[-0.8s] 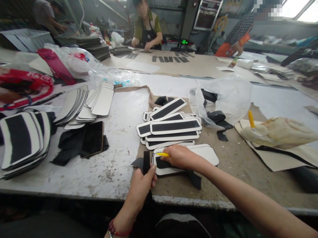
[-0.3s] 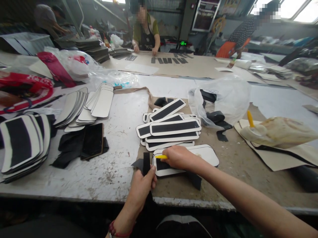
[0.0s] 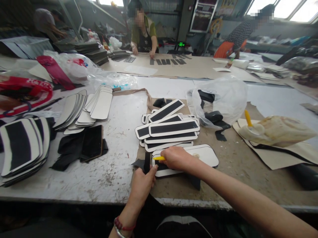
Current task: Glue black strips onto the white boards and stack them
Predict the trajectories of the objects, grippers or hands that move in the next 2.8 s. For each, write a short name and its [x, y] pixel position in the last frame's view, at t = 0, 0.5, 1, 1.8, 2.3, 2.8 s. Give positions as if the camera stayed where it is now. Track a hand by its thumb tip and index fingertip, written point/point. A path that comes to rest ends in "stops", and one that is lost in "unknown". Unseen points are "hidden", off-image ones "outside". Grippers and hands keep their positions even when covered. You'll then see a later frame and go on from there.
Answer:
yellow-handled glue brush: [161, 159] [208, 149] [202, 147] [215, 145] [220, 149] [224, 150]
bunch of black strips: [144, 163] [144, 163] [145, 163] [146, 164] [142, 168] [137, 173]
left hand: [158, 164]/[154, 173] [159, 165]/[154, 172] [161, 165]/[153, 171] [162, 166]/[155, 172] [158, 169]/[153, 177] [156, 173]/[151, 180]
right hand: [160, 161]/[163, 159] [204, 154]/[206, 156] [200, 152]/[204, 150] [213, 146]/[212, 148] [214, 150]/[211, 158] [214, 150]/[214, 156]

